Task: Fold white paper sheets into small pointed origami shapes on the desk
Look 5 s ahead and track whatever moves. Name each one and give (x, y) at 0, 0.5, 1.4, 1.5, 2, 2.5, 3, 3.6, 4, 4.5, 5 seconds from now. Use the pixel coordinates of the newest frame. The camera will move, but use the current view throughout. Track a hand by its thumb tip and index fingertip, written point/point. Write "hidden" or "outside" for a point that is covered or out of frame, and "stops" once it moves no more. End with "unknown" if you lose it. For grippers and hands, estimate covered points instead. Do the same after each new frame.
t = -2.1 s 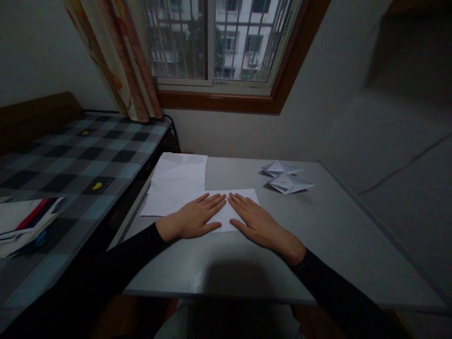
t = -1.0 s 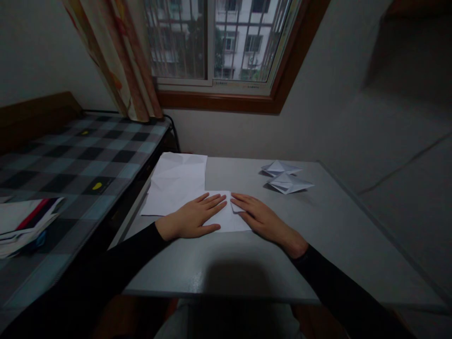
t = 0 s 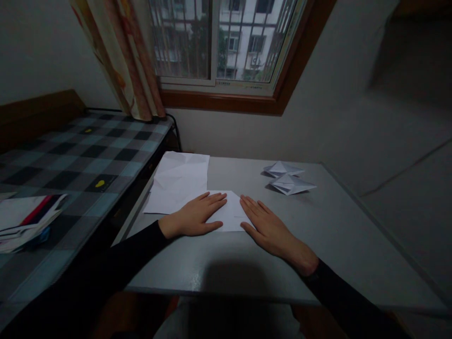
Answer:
white folded paper sheet: (231, 213) (230, 212) (230, 213) (230, 213) (229, 214) (230, 214) (235, 205) (233, 209) (233, 207) (233, 202) (234, 210)
left hand: (222, 225)/(228, 201) (216, 205)/(224, 188) (229, 237)/(235, 208) (226, 234)/(233, 211) (215, 213)/(215, 211) (217, 218)/(224, 198) (214, 202)/(216, 200) (206, 208)/(213, 210) (208, 204)/(209, 206) (207, 201)/(209, 202) (210, 204)/(215, 200)
right hand: (241, 224)/(237, 200) (245, 220)/(237, 199) (237, 234)/(235, 201) (237, 236)/(234, 202) (246, 216)/(243, 214) (246, 216)/(241, 201) (258, 206)/(254, 206) (261, 219)/(246, 211) (258, 216)/(251, 206) (257, 214)/(253, 206) (257, 208)/(254, 211)

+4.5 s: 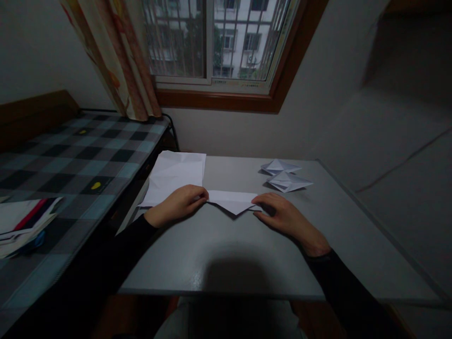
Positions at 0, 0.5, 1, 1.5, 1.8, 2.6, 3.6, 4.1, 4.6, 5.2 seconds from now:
white folded paper sheet: (232, 201) (233, 209) (233, 208) (233, 213) (232, 215) (234, 202) (236, 204) (236, 201) (233, 198) (231, 196)
left hand: (206, 200)/(208, 201) (209, 203)/(213, 199) (210, 204)/(216, 189) (210, 204)/(215, 200) (208, 210)/(211, 208) (212, 201)/(214, 201) (217, 211)/(213, 209) (217, 210)/(212, 208) (216, 208)/(215, 209) (213, 210)/(217, 210)
right hand: (256, 212)/(252, 204) (256, 206)/(253, 209) (255, 206)/(248, 193) (257, 207)/(253, 205) (260, 215)/(252, 215) (255, 205)/(253, 206) (256, 215)/(245, 206) (262, 210)/(260, 204) (253, 219)/(247, 202) (241, 225)/(237, 200)

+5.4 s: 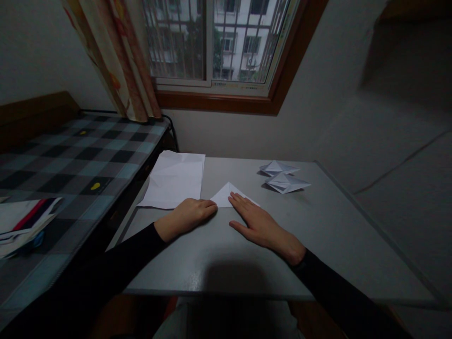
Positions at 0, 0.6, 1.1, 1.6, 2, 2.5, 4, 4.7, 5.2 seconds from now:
white folded paper sheet: (228, 197) (227, 196) (226, 194) (225, 197) (226, 195) (226, 193) (225, 204) (224, 209) (224, 208)
left hand: (210, 212)/(215, 211) (212, 210)/(215, 209) (210, 202)/(209, 202) (216, 201)/(209, 186) (208, 198)/(212, 190) (207, 196)/(212, 193) (214, 207)/(214, 206) (212, 205)/(223, 202) (220, 222)/(227, 199)
right hand: (231, 224)/(227, 198) (229, 208)/(226, 198) (232, 203)/(228, 201) (237, 194)/(231, 192) (240, 191)/(235, 188) (243, 194)/(240, 192) (237, 205)/(235, 206) (238, 203)/(229, 196) (217, 227)/(219, 194)

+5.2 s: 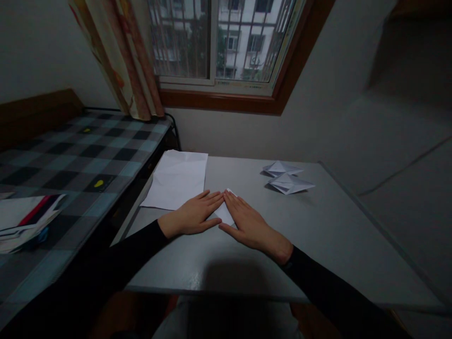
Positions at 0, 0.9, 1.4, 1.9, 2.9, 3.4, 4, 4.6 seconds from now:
white folded paper sheet: (226, 209) (228, 207) (227, 207) (231, 191) (226, 204) (226, 212) (227, 207) (231, 205)
left hand: (222, 223)/(229, 199) (216, 207)/(223, 202) (214, 205)/(218, 193) (214, 198)/(220, 195) (214, 205)/(217, 194) (212, 209)/(220, 208) (223, 232)/(230, 202) (222, 224)/(229, 205)
right hand: (219, 227)/(221, 194) (236, 204)/(230, 192) (238, 206)/(233, 192) (244, 199)/(240, 200) (237, 207)/(232, 191) (240, 210)/(230, 211) (222, 226)/(224, 197) (237, 205)/(232, 194)

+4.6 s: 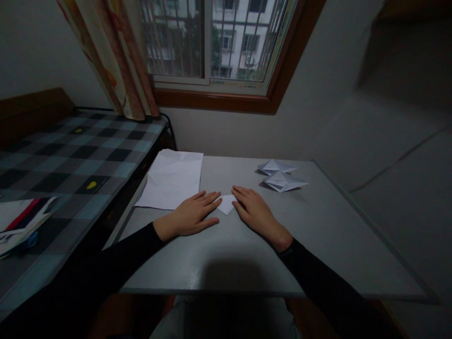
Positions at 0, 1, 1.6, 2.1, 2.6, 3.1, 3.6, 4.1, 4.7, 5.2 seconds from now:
white folded paper sheet: (227, 203) (225, 209) (226, 210) (227, 213) (227, 213) (227, 214) (223, 216) (225, 215) (225, 209) (225, 209)
left hand: (218, 222)/(224, 203) (222, 211)/(225, 201) (222, 210)/(224, 202) (224, 213)/(226, 206) (225, 214)/(225, 206) (225, 213)/(225, 207) (224, 212)/(220, 212) (223, 217)/(220, 211) (220, 215)/(216, 213) (220, 205)/(221, 198)
right hand: (233, 203)/(228, 192) (229, 208)/(228, 203) (227, 209)/(227, 203) (226, 209)/(229, 208) (226, 210)/(228, 206) (226, 211)/(228, 206) (225, 216)/(224, 213) (235, 218)/(228, 214) (228, 217)/(230, 215) (229, 206)/(229, 198)

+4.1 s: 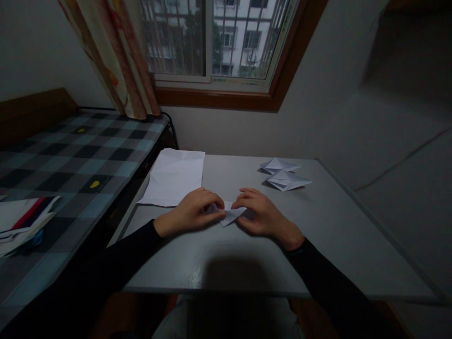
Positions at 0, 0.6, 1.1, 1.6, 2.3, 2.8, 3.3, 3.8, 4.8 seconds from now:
white folded paper sheet: (228, 214) (228, 208) (227, 208) (228, 208) (228, 201) (228, 202) (226, 211) (224, 214) (228, 194)
left hand: (226, 216)/(223, 211) (222, 214)/(219, 212) (223, 204)/(223, 197) (218, 212)/(229, 201) (225, 207)/(218, 210) (227, 215)/(221, 211) (226, 206)/(224, 208) (226, 201)/(226, 201) (219, 201)/(215, 188)
right hand: (238, 217)/(231, 213) (231, 216)/(233, 214) (232, 205)/(231, 197) (237, 202)/(230, 195) (228, 207)/(228, 204) (228, 206)/(227, 206) (229, 204)/(228, 209) (229, 204)/(228, 210) (248, 186)/(247, 185)

